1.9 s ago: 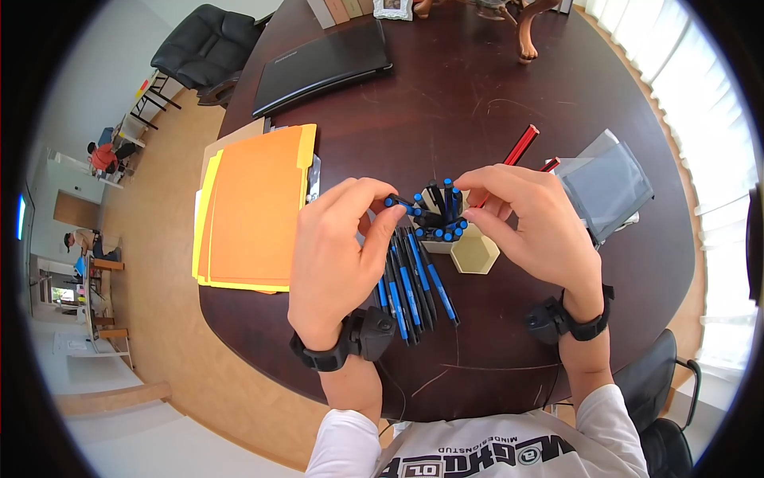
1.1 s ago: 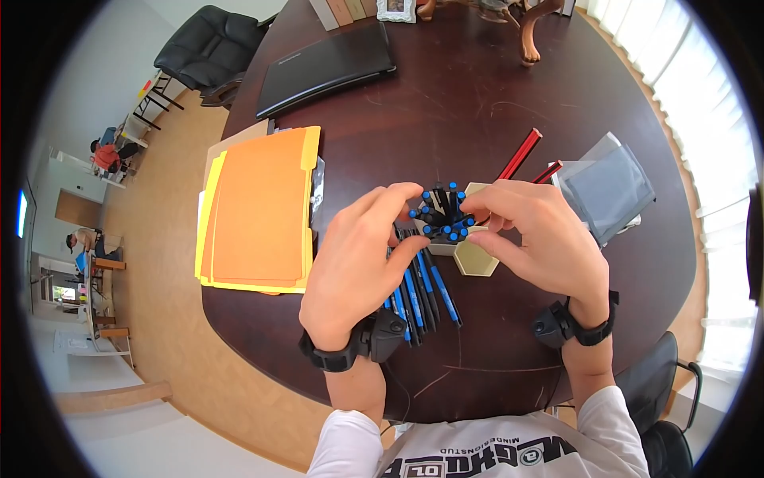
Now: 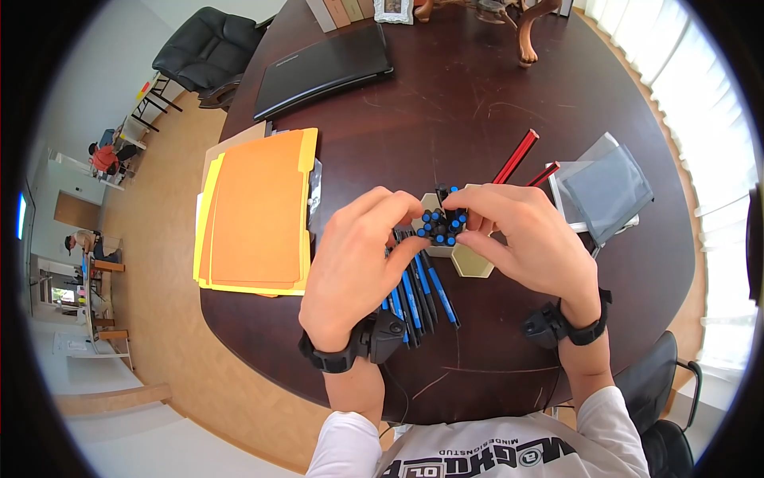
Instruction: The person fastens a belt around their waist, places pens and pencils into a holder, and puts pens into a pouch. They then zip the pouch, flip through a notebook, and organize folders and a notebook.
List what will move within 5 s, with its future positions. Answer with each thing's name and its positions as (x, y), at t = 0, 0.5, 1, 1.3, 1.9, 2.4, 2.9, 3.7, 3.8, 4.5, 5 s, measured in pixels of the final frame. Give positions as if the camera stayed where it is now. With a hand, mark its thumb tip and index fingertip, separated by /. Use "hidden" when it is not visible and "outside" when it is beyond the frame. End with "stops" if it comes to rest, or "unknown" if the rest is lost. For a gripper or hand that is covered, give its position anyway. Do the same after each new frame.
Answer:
bunch of red pencils: (506, 172) (506, 172) (506, 172) (512, 179) (556, 162) (550, 161) (481, 171) (397, 192) (403, 193) (411, 200) (408, 205)
left hand: (416, 243)/(415, 215) (420, 249)/(415, 200) (435, 261)/(431, 187) (444, 259)/(435, 187) (445, 263)/(424, 174) (442, 228)/(429, 176) (364, 191)/(373, 166) (362, 188)/(378, 174) (378, 193)/(392, 176) (364, 205)/(377, 182) (360, 212)/(378, 182)
right hand: (467, 234)/(456, 208) (485, 216)/(470, 189) (529, 185)/(530, 148) (524, 192)/(535, 127) (569, 136)/(557, 139) (629, 134)/(599, 118) (576, 150)/(548, 131) (506, 218)/(503, 202) (511, 215)/(510, 202) (543, 202)/(535, 193) (552, 206)/(545, 192)

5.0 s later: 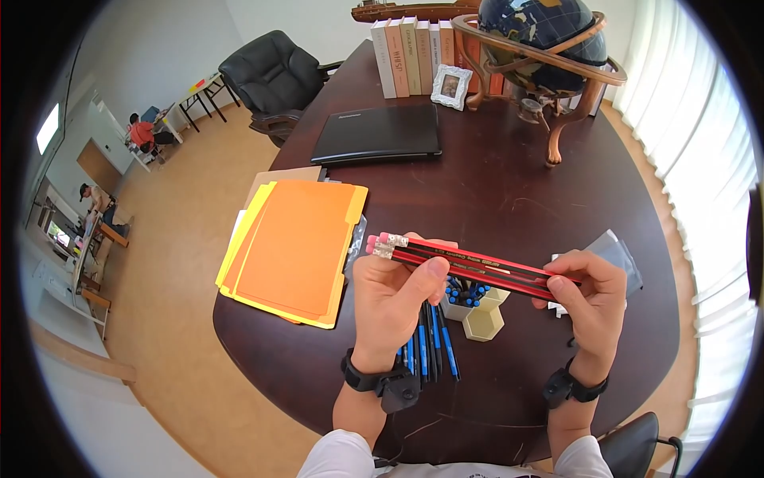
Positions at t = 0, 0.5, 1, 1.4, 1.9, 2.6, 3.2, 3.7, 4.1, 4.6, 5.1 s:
bunch of red pencils: (467, 265) (451, 269) (446, 272) (448, 271) (456, 272) (464, 268) (476, 265) (508, 222) (497, 223) (484, 258) (480, 258)
left hand: (436, 264)/(450, 248) (426, 258)/(440, 244) (424, 257)/(439, 249) (428, 261)/(442, 245) (438, 262)/(451, 249) (431, 269)/(444, 248) (440, 267)/(448, 241) (436, 267)/(447, 261) (435, 272)/(440, 265) (415, 254)/(428, 231) (412, 254)/(428, 232)
right hand: (550, 280)/(547, 271) (525, 307)/(523, 296) (507, 326)/(505, 308) (504, 326)/(502, 309) (512, 305)/(504, 298) (528, 306)/(537, 287) (552, 283)/(559, 278) (584, 268)/(588, 264) (578, 271)/(585, 265) (557, 284)/(567, 277) (552, 290)/(562, 278)

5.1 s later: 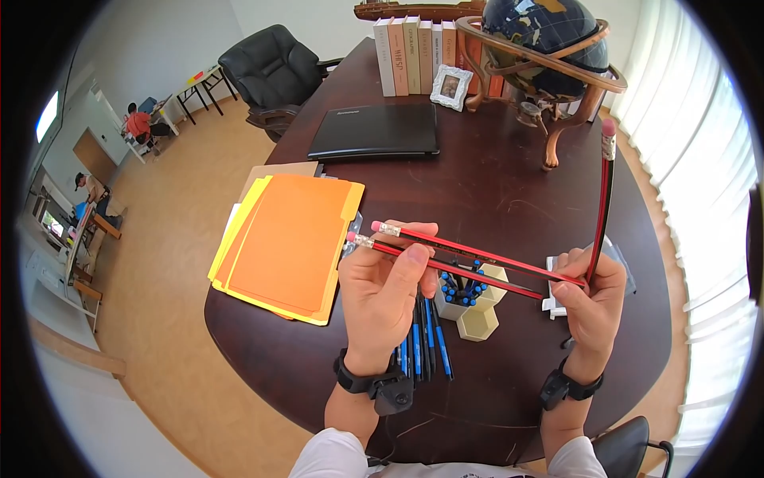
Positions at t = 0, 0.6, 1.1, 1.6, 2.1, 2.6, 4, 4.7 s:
bunch of red pencils: (480, 256) (466, 261) (465, 253) (470, 238) (478, 228) (466, 246) (478, 256) (470, 270)
left hand: (413, 250)/(429, 228) (411, 248)/(428, 226) (423, 256)/(425, 222) (432, 257)/(421, 217) (431, 256)/(425, 222) (428, 253)/(422, 216) (440, 249)/(446, 233) (458, 263)/(462, 250)
right hand: (549, 290)/(560, 278) (538, 291)/(551, 285) (530, 290)/(539, 291) (536, 282)/(548, 281) (540, 276)/(551, 276) (537, 284)/(544, 277) (531, 279)/(527, 275) (508, 310)/(504, 293)

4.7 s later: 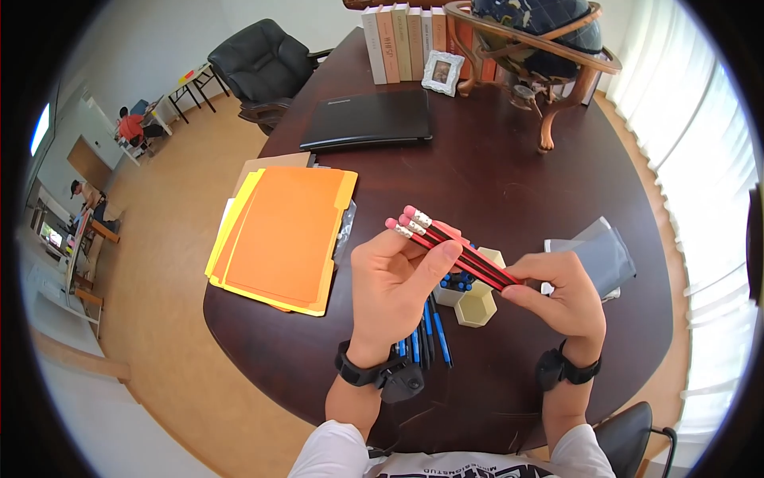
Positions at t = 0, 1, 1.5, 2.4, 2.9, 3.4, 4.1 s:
bunch of red pencils: (463, 255) (502, 241) (516, 235) (511, 233) (505, 232) stops
cream hexagonal pen holder: (470, 295) (475, 284) (471, 270) (467, 268) stops
bunch of blue-capped pens: (457, 281) (459, 270) (453, 254) stops
blue and black pen: (441, 331) (441, 331) (441, 331) (441, 331) (441, 331) (437, 331) (445, 351)
left hand: (450, 247)/(454, 233) (447, 297)/(454, 246) (446, 282)/(443, 234) (445, 288)/(432, 225) (383, 300)/(367, 280) (401, 325)/(379, 294) (388, 309)/(377, 288)
right hand: (505, 295)/(500, 278) (492, 254)/(496, 252) (497, 249)/(496, 240) (482, 256)/(488, 236) (495, 267)/(501, 266) (437, 348)/(448, 334) (454, 360)/(445, 354)

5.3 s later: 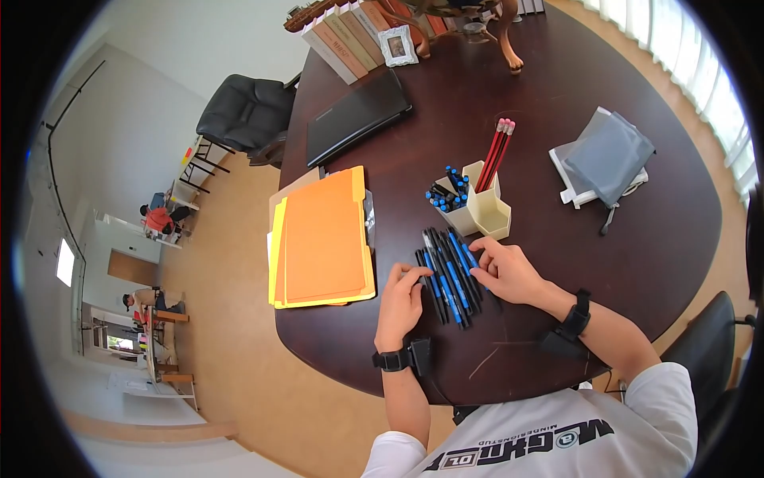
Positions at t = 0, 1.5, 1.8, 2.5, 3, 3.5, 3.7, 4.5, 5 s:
blue and black pen: (470, 258) (465, 253) (465, 252) (521, 181) (497, 166) (492, 177) stops
black pen: (431, 293) (427, 299) (427, 296) (430, 284) (428, 278) (437, 274) (443, 264) (503, 169) (461, 160)
blue and black pen: (432, 278) (415, 278) (410, 273) (418, 262) (417, 264) (435, 269) (442, 273) (427, 272) (433, 272)
left hand: (416, 286)/(427, 274) (422, 286)/(410, 296) (418, 279)/(410, 292) (424, 264)/(422, 282) (424, 263)/(420, 283) (444, 274)/(441, 285) (453, 280)/(450, 286) (433, 269)/(432, 281) (441, 276)/(444, 275)
right hand: (476, 273)/(474, 253) (475, 273)/(473, 254) (475, 273)/(473, 254) (519, 182)/(524, 180) (496, 176)/(503, 164) (477, 267)/(475, 254) (452, 279)/(456, 267) (512, 164)/(511, 153) (494, 202)/(492, 195)

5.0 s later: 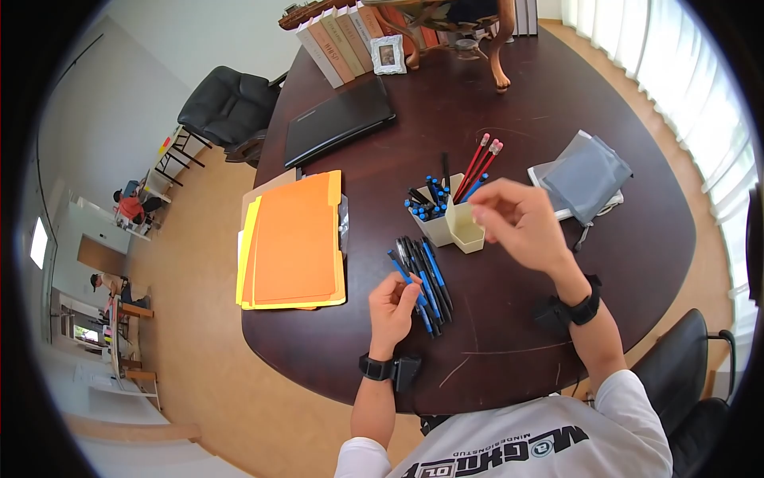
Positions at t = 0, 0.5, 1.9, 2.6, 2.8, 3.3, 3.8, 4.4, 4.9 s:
blue and black pen: (407, 280) (471, 230) (458, 173) stops
blue and black pen: (424, 308) (424, 308) (397, 294) (506, 184) (493, 182) (477, 193) stops
pair of blue and black pens: hidden (428, 290) (428, 290) (428, 290) (428, 290) (428, 290) (425, 289) (422, 281) (400, 278)
left hand: (416, 284)/(419, 283) (407, 283)/(404, 288) (391, 279)/(392, 284) (394, 276)/(394, 274) (407, 278)/(404, 279) (433, 291)/(411, 296) (433, 292)/(414, 300) (426, 294)/(411, 302) (398, 272)/(410, 276)
right hand: (475, 213)/(473, 207) (469, 223)/(472, 221) (457, 247)/(450, 228) (497, 189)/(495, 182) (490, 184)/(488, 171) (466, 260)/(464, 251) (451, 291)/(448, 277) (450, 292)/(447, 279) (436, 305)/(412, 286)

